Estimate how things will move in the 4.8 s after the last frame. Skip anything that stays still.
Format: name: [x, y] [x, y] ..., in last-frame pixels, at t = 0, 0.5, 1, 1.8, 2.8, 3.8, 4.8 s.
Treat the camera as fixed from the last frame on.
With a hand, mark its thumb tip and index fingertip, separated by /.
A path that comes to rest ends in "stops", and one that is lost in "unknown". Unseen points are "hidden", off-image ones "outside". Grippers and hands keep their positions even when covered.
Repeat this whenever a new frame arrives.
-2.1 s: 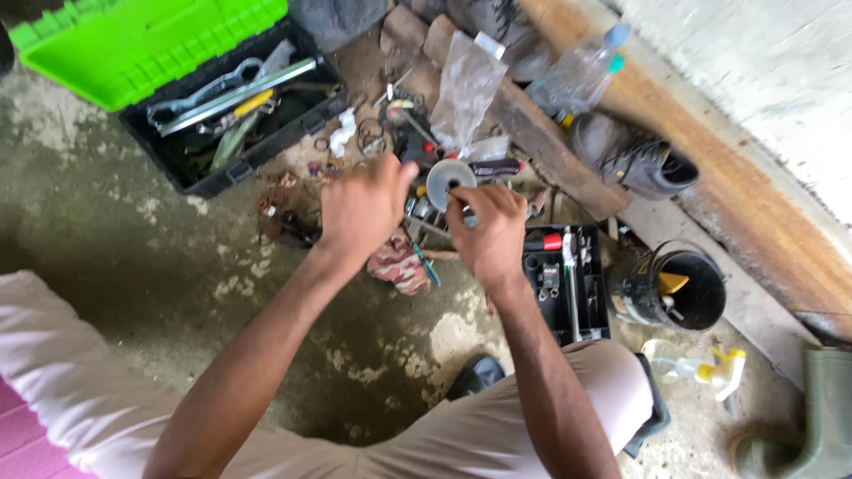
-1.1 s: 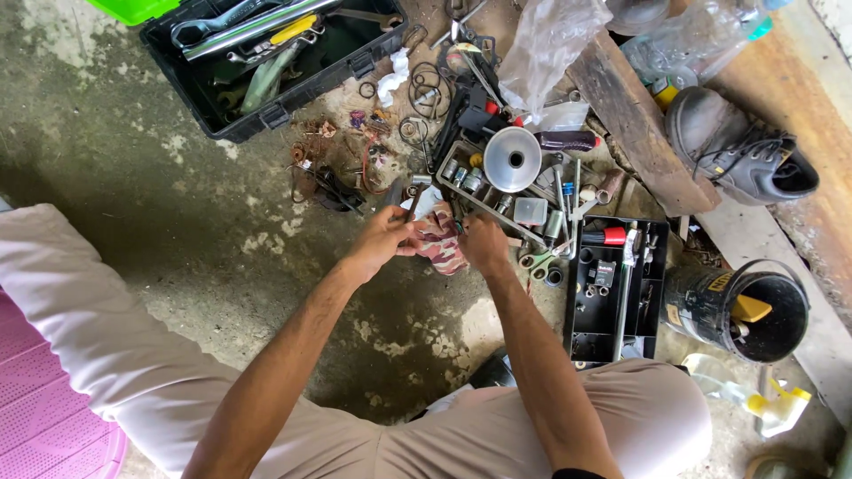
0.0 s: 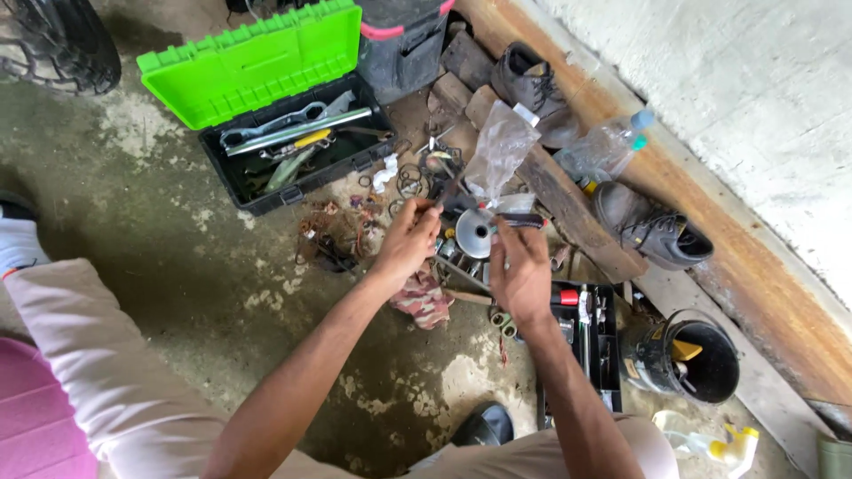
teal-handled thin blade tool: [485, 217] [490, 228] [472, 228] [470, 233] [476, 229] [476, 235] hidden
small thin dark metal strip: [443, 194] [444, 197] [438, 221] [438, 221] [431, 222] [433, 222] hidden
left hand: [436, 214]/[443, 211] [425, 213]/[445, 226] [425, 220]/[435, 236] [432, 227]/[441, 232] [426, 232]/[425, 226] [413, 226]/[423, 240] [382, 238]/[394, 256]
right hand: [502, 241]/[497, 222] [502, 244]/[493, 227] [484, 240]/[474, 224] [483, 243]/[474, 231] [483, 245]/[470, 232] [486, 246]/[481, 238] [441, 258]/[430, 250]

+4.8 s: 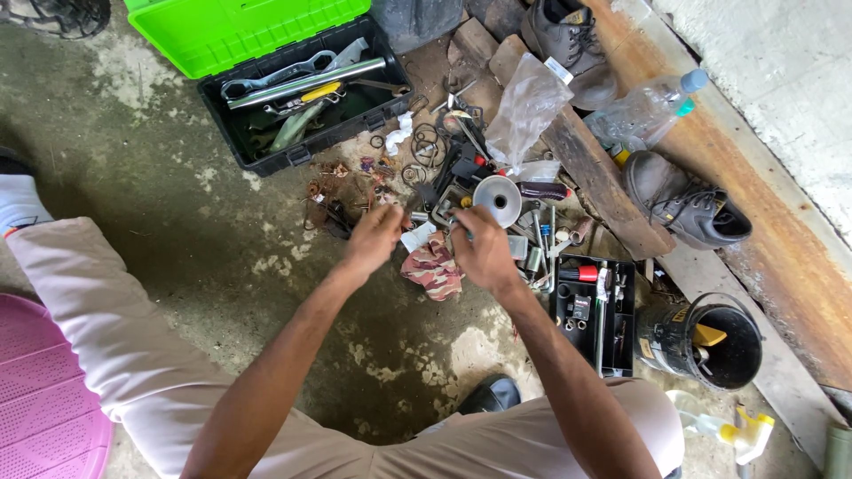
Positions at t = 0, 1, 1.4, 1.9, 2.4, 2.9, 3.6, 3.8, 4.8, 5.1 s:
teal-handled thin blade tool: hidden hidden [449, 243] [454, 257] [458, 271] stops
small thin dark metal strip: hidden [388, 231] [369, 240] [385, 241] [401, 234] [421, 235] [552, 303] [591, 342] [700, 415] [744, 404]
left hand: [395, 207]/[408, 227] [383, 242]/[388, 237] [369, 244]/[373, 240] [383, 243]/[382, 241] [392, 235]/[389, 233] [420, 246]/[419, 238] [553, 290]/[547, 277] [595, 322]/[589, 314] [713, 426]/[707, 417] [741, 407]/[740, 401]
right hand: [457, 229]/[446, 221] [435, 246]/[436, 247] [452, 247]/[452, 247] [441, 256]/[436, 240] [406, 237]/[407, 236] [426, 245]/[422, 241] [553, 327]/[557, 316] [591, 369]/[595, 357] [696, 419]/[695, 403] [739, 408]/[743, 387]

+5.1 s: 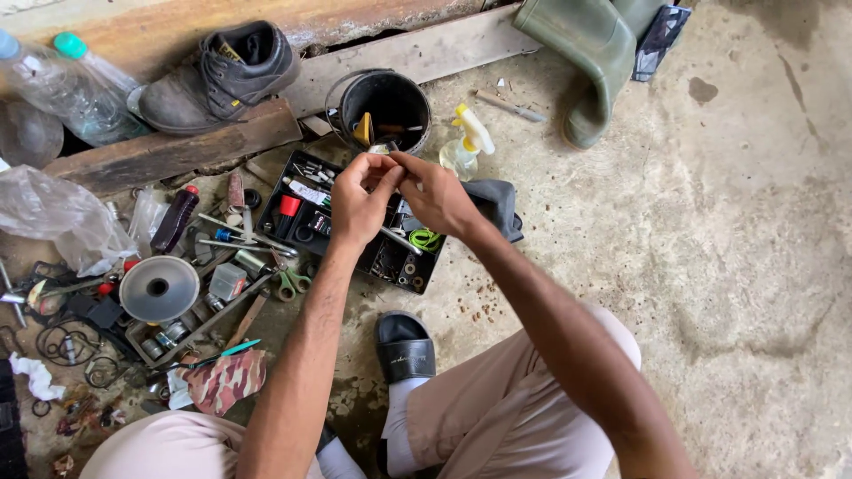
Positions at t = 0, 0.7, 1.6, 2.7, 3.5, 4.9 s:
reddish worn sandpaper sheet: [236, 190] [236, 190] [236, 190] [236, 190] [229, 214] [267, 174]
left hand: [400, 167]/[397, 164] [341, 170]/[342, 168] [303, 207]/[308, 215] [191, 276]/[203, 283] [223, 228]/[249, 222] [229, 194]/[203, 181]
right hand: [396, 175]/[384, 155] [392, 119]/[386, 114] [350, 172]/[343, 167] [251, 218]/[234, 202] [234, 216]/[239, 202] [267, 205]/[280, 163]

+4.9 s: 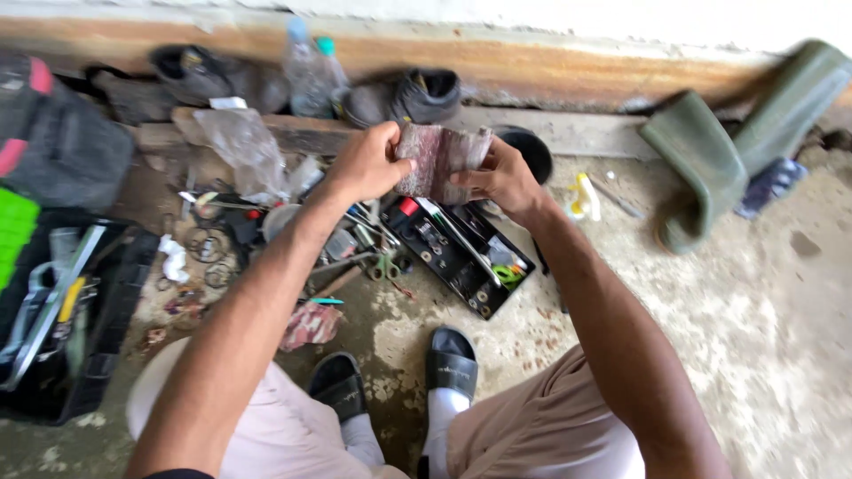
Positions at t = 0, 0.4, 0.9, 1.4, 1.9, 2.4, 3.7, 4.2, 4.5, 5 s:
reddish worn sandpaper sheet: [439, 162] [381, 131] [391, 141] [339, 150] [348, 143] [334, 165] [386, 149] [383, 151] [387, 165] [375, 144]
left hand: [412, 165]/[398, 151] [347, 152]/[336, 147] [393, 148]/[390, 130] [349, 146]/[346, 122] [347, 145]/[354, 124] [338, 158]/[337, 136] [376, 162]/[374, 151] [381, 154]/[370, 137] [377, 149]/[378, 131] [364, 140]/[366, 119]
right hand: [442, 178]/[458, 155] [396, 144]/[416, 135] [433, 132]/[445, 133] [416, 137]/[427, 103] [364, 179]/[377, 84] [371, 162]/[382, 86] [390, 167]/[398, 141] [390, 143]/[390, 134] [391, 149]/[390, 130] [404, 151]/[421, 93]

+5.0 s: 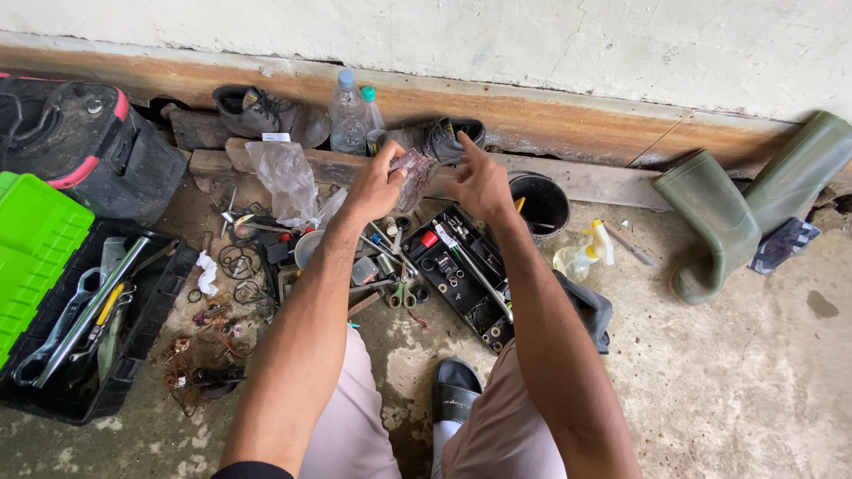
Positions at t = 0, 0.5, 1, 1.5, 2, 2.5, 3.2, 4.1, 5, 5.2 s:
reddish worn sandpaper sheet: [413, 178] [427, 190] [426, 174] [432, 201] [416, 205] [431, 201] [432, 196] [424, 182] [429, 171] [427, 169]
left hand: [404, 174]/[408, 156] [417, 175]/[418, 161] [401, 160]/[392, 150] [430, 196]/[426, 180] [423, 173]/[421, 181] [433, 169]/[434, 175] [422, 184]/[425, 170] [410, 165]/[424, 154] [416, 181]/[407, 159] [410, 170]/[404, 151]
right hand: [438, 186]/[457, 137] [444, 202]/[441, 173] [444, 174]/[456, 165] [441, 201]/[442, 177] [453, 187]/[458, 140] [424, 209]/[429, 162] [441, 185]/[444, 173] [452, 183]/[472, 129] [443, 171]/[457, 157] [430, 188]/[450, 148]

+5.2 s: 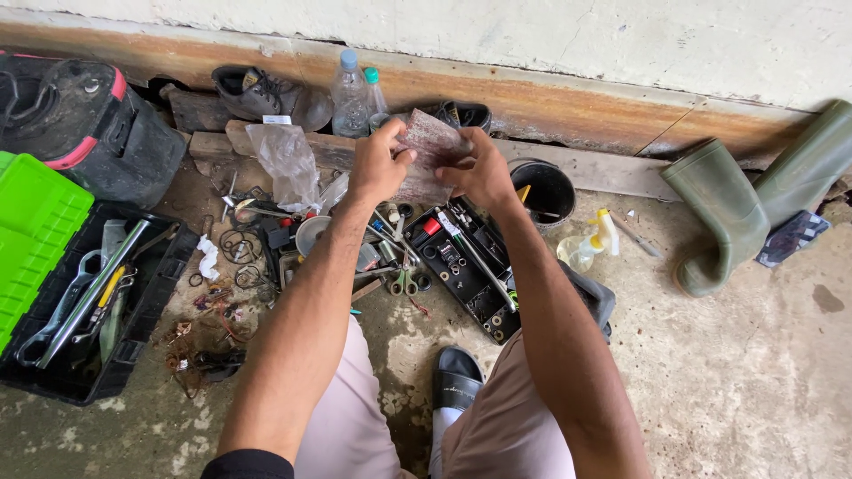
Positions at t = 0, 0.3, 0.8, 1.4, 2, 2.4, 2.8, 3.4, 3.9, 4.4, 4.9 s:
reddish worn sandpaper sheet: [430, 153] [421, 142] [429, 139] [471, 158] [489, 159] [483, 172] [489, 162] [478, 159] [526, 172] [580, 205] [609, 182]
left hand: [413, 153]/[408, 134] [407, 139]/[404, 121] [416, 133]/[403, 115] [468, 156]/[465, 129] [488, 159]/[486, 133] [480, 170]/[482, 136] [482, 178]/[480, 122] [469, 162]/[455, 144] [509, 177]/[499, 156] [580, 185]/[555, 193] [606, 177]/[588, 174]
right hand: [433, 172]/[455, 131] [446, 164]/[475, 124] [431, 178]/[440, 172] [478, 167]/[499, 166] [489, 163]/[524, 143] [506, 149]/[507, 165] [509, 141]/[504, 172] [497, 145]/[502, 137] [543, 165]/[548, 161] [596, 198]/[599, 185] [559, 201]/[557, 193]

